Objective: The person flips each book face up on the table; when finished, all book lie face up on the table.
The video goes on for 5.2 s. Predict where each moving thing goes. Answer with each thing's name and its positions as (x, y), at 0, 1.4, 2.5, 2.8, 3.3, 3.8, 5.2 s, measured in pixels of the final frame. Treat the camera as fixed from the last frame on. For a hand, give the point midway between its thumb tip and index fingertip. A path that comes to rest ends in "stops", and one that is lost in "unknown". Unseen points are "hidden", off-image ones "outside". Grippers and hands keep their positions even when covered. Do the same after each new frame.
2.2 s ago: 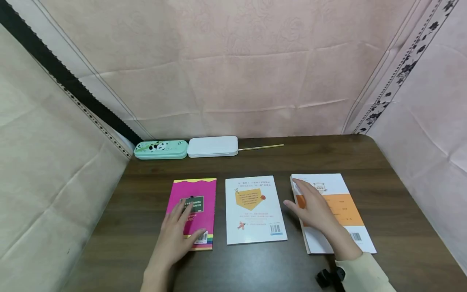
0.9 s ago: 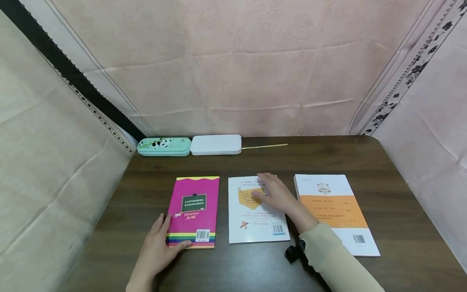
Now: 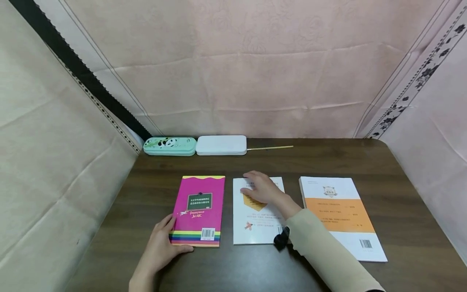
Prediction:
magenta ABC book: (199, 210) (204, 207) (203, 208) (204, 207) (204, 205) (204, 199) (203, 197)
left hand: (183, 229) (186, 226) (185, 228) (184, 228) (178, 227) (175, 224) (186, 229)
right hand: (241, 182) (227, 179) (224, 181) (225, 182) (225, 180) (224, 173) (221, 161)

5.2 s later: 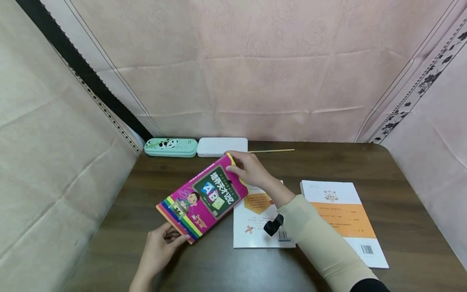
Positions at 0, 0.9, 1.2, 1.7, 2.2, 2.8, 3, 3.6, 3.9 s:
magenta ABC book: (204, 199) (213, 214) (213, 215) (214, 215) (211, 215) (203, 212) (199, 211) stops
left hand: (186, 231) (178, 228) (178, 230) (182, 228) (186, 230) (182, 233) (180, 232) (182, 228) (193, 221)
right hand: (222, 163) (222, 175) (227, 177) (244, 196) (238, 194) (225, 185) (221, 184) (225, 180) (239, 178)

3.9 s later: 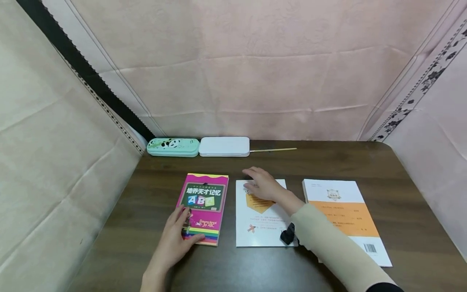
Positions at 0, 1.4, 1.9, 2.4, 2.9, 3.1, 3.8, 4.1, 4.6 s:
white cartoon cat book: (264, 212) (264, 212) (264, 212) (268, 210) (267, 208) (266, 209) (266, 202) (268, 195) (268, 191)
left hand: (195, 221) (246, 230) (247, 229) (248, 226) (247, 223) (247, 223) (242, 221) (239, 215) (241, 213)
right hand: (241, 178) (278, 186) (280, 188) (281, 184) (287, 182) (287, 185) (289, 179) (291, 177) (290, 168)

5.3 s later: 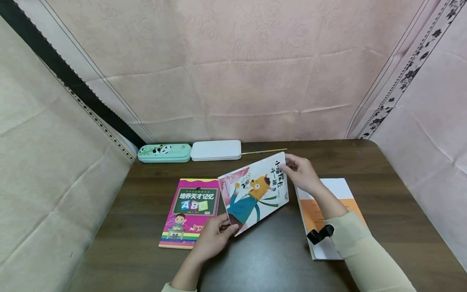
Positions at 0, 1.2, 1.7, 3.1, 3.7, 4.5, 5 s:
white cartoon cat book: (255, 192) (247, 206) (246, 207) (257, 211) stops
left hand: (238, 220) (212, 202) (213, 207) (238, 228) (244, 225) (261, 223) (279, 226)
right hand: (276, 162) (260, 180) (279, 197) (278, 186) (280, 183) (298, 176) (313, 175)

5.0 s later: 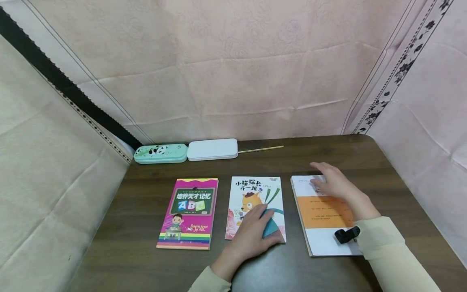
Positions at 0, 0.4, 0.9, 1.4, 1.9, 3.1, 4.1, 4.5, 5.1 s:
white and orange book: (332, 213) (332, 213) (332, 213) (330, 214) (330, 214) (332, 210) (324, 191) (319, 202) (313, 210)
left hand: (276, 224) (290, 227) (305, 232) (306, 234) (309, 239) (311, 237) (301, 223) (297, 218) (277, 200)
right hand: (309, 172) (319, 173) (331, 179) (333, 183) (338, 183) (355, 179) (347, 152) (325, 157) (313, 171)

